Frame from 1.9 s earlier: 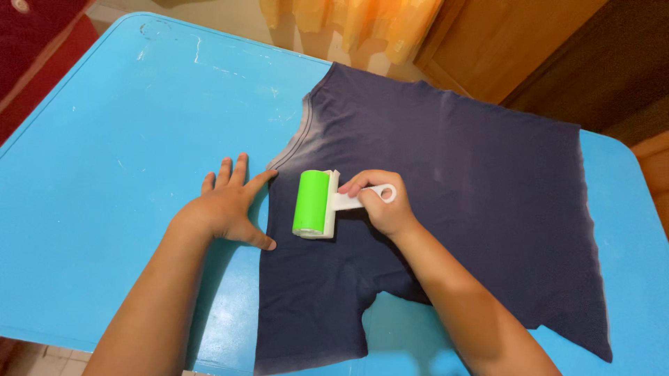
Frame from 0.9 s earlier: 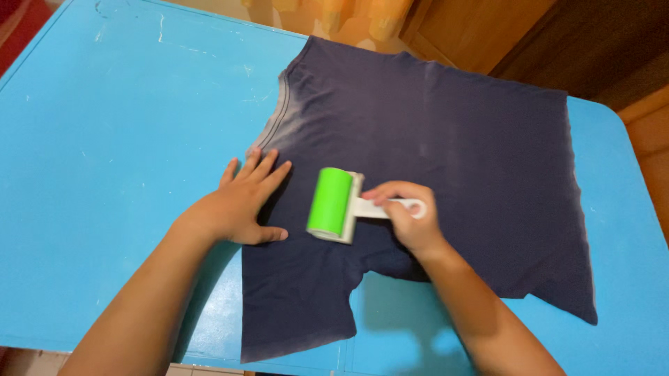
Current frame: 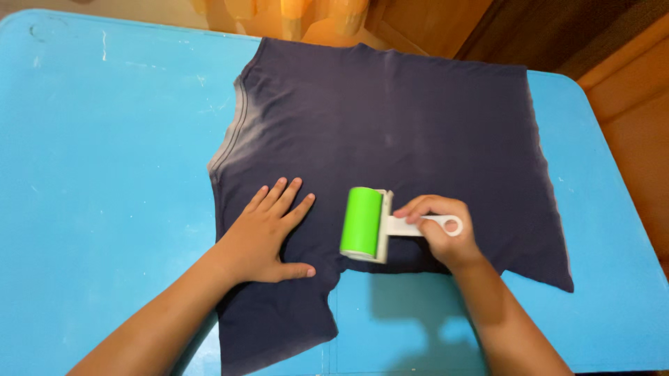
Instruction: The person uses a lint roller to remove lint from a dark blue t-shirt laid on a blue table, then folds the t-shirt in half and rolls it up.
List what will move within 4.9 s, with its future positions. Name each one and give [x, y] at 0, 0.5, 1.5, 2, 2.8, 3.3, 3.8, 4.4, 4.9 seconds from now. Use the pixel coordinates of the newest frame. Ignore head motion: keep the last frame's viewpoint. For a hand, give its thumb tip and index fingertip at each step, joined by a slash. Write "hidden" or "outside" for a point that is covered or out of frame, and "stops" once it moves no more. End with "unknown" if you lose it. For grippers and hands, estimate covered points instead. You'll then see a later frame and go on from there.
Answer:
green and white lint roller: [375, 225] [390, 229] [396, 246] [407, 248] [394, 250] [384, 253] [400, 253] [376, 245] [366, 215]
left hand: [313, 275]/[311, 197] [311, 276]/[315, 199] [340, 245]/[345, 196] [344, 274]/[344, 194] [341, 280]/[341, 194] [341, 278]/[342, 192] [341, 278]/[341, 192] [341, 279]/[331, 186] [341, 278]/[325, 183]
right hand: [428, 227]/[414, 226] [440, 226]/[426, 227] [443, 246]/[431, 245] [453, 246]/[441, 243] [441, 249]/[429, 249] [430, 254]/[421, 253] [437, 256]/[432, 251] [398, 261]/[392, 255] [404, 242]/[385, 229]

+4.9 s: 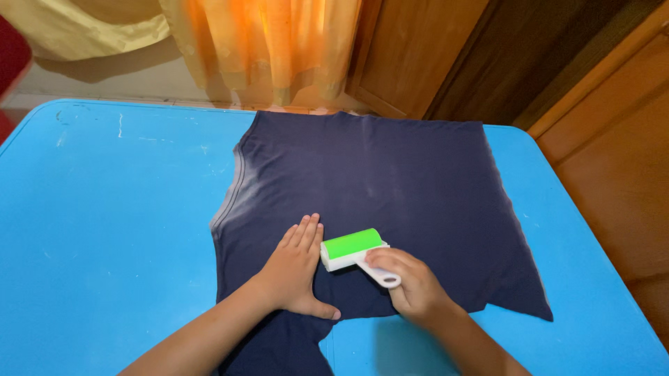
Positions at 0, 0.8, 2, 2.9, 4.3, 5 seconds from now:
green and white lint roller: [355, 253] [333, 186] [328, 135] [329, 131] [337, 233] [329, 289]
left hand: [336, 316]/[317, 225] [337, 317]/[306, 224] [321, 247]/[303, 206] [320, 248]/[302, 207] [293, 237]/[284, 205] [264, 218]/[254, 187]
right hand: [392, 276]/[373, 264] [351, 192]/[346, 186] [347, 130]/[341, 128] [346, 133]/[342, 127] [364, 255]/[349, 248] [369, 306]/[350, 302]

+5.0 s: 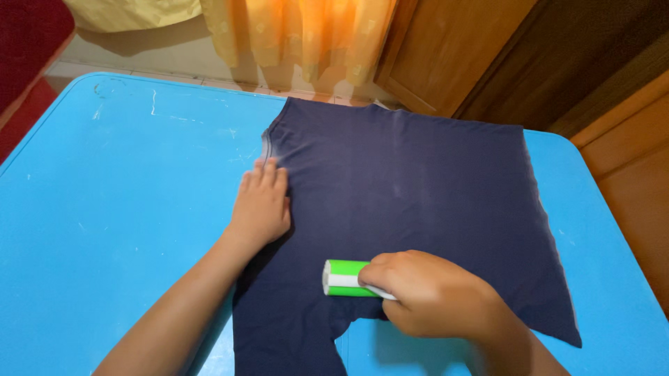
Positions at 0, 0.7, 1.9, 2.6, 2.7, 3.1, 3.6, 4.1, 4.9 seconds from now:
green and white lint roller: [350, 279] [331, 234] [318, 134] [318, 107] [319, 105] [304, 120] [295, 128] [281, 154] [283, 199]
left hand: [287, 201]/[279, 170] [297, 206]/[283, 169] [287, 196]/[275, 165] [288, 197]/[275, 165] [289, 197]/[276, 164] [273, 186]/[270, 172] [255, 178]/[266, 169] [252, 177]/[261, 168] [246, 177]/[260, 171]
right hand: [391, 301]/[371, 294] [345, 285]/[337, 269] [325, 162]/[316, 148] [328, 139]/[318, 126] [328, 138]/[317, 124] [316, 131]/[311, 128] [295, 148]/[296, 144] [291, 172]/[289, 167] [288, 239]/[279, 225]

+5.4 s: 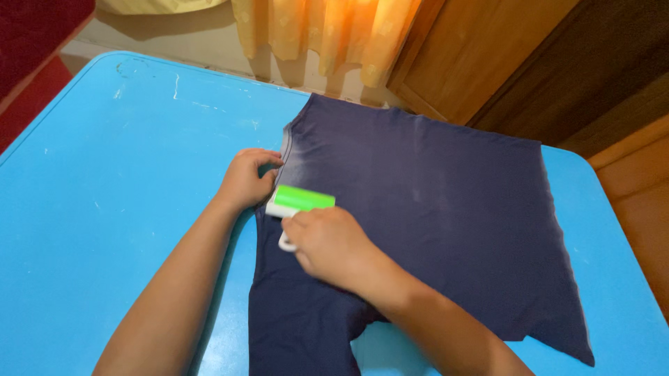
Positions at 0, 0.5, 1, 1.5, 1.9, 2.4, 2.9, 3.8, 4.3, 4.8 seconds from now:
green and white lint roller: [300, 205] [291, 220] [289, 231] [303, 182] [318, 135] [321, 127] [323, 134] [257, 141] [218, 157] [220, 152]
left hand: [274, 174]/[281, 165] [271, 174]/[279, 166] [271, 174]/[276, 164] [268, 174]/[274, 162] [272, 173]/[279, 162] [273, 171]/[280, 161] [270, 168]/[278, 161] [243, 134]/[227, 114] [207, 145]/[193, 120] [221, 172]/[189, 133]
right hand: [297, 247]/[293, 236] [288, 274]/[278, 248] [288, 282]/[276, 256] [298, 215]/[295, 203] [315, 159]/[311, 151] [322, 158]/[317, 147] [332, 164]/[319, 147] [402, 240]/[406, 202] [516, 300]/[563, 257] [504, 323]/[539, 271]

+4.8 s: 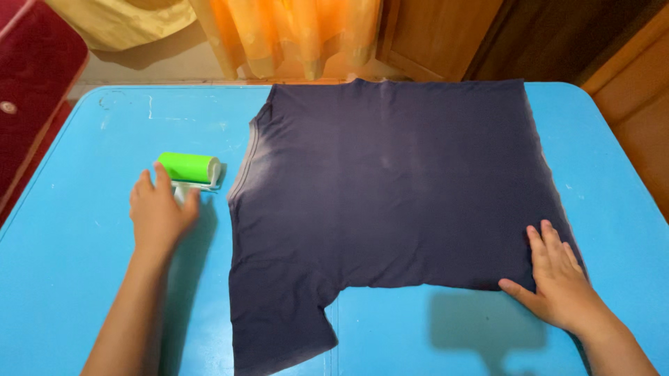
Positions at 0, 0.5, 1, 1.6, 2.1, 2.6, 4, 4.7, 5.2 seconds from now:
dark blue t-shirt: [382, 186] [383, 188] [386, 212] [387, 225] [384, 227] [384, 231] [392, 192] [387, 194] [386, 196]
left hand: [197, 192]/[158, 162] [289, 307]/[268, 258] [283, 347]/[261, 291] [241, 346]/[252, 333] [229, 350]/[231, 351] [206, 362]/[213, 359] [228, 238]/[220, 231] [225, 265]/[220, 260] [212, 261]/[209, 262]
right hand: [501, 282]/[531, 224] [499, 298]/[515, 236] [514, 330]/[531, 265] [561, 355]/[575, 311] [590, 346]/[591, 337] [598, 350]/[594, 334] [590, 270]/[633, 242] [601, 282]/[613, 270] [615, 273]/[630, 257]

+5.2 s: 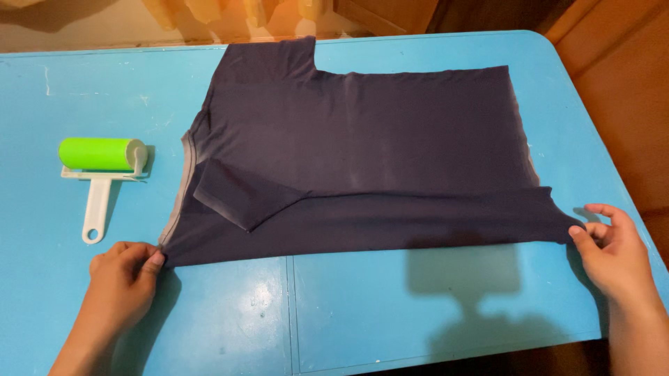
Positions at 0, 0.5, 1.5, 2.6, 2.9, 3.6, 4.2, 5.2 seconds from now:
dark blue t-shirt: [350, 167] [350, 165] [356, 167] [360, 173] stops
left hand: [160, 254]/[157, 254] [218, 252]/[204, 222] [267, 252]/[243, 197] [213, 189]/[207, 167] [213, 181]/[219, 180] [206, 187]/[201, 168] [210, 190]/[219, 179] [211, 214]/[221, 188]
right hand: [576, 229]/[591, 213] [514, 219]/[524, 193] [474, 244]/[475, 183] [292, 215]/[278, 209] [292, 201]/[287, 197] [291, 204]/[296, 187] [304, 197]/[298, 185] [308, 207]/[303, 188]

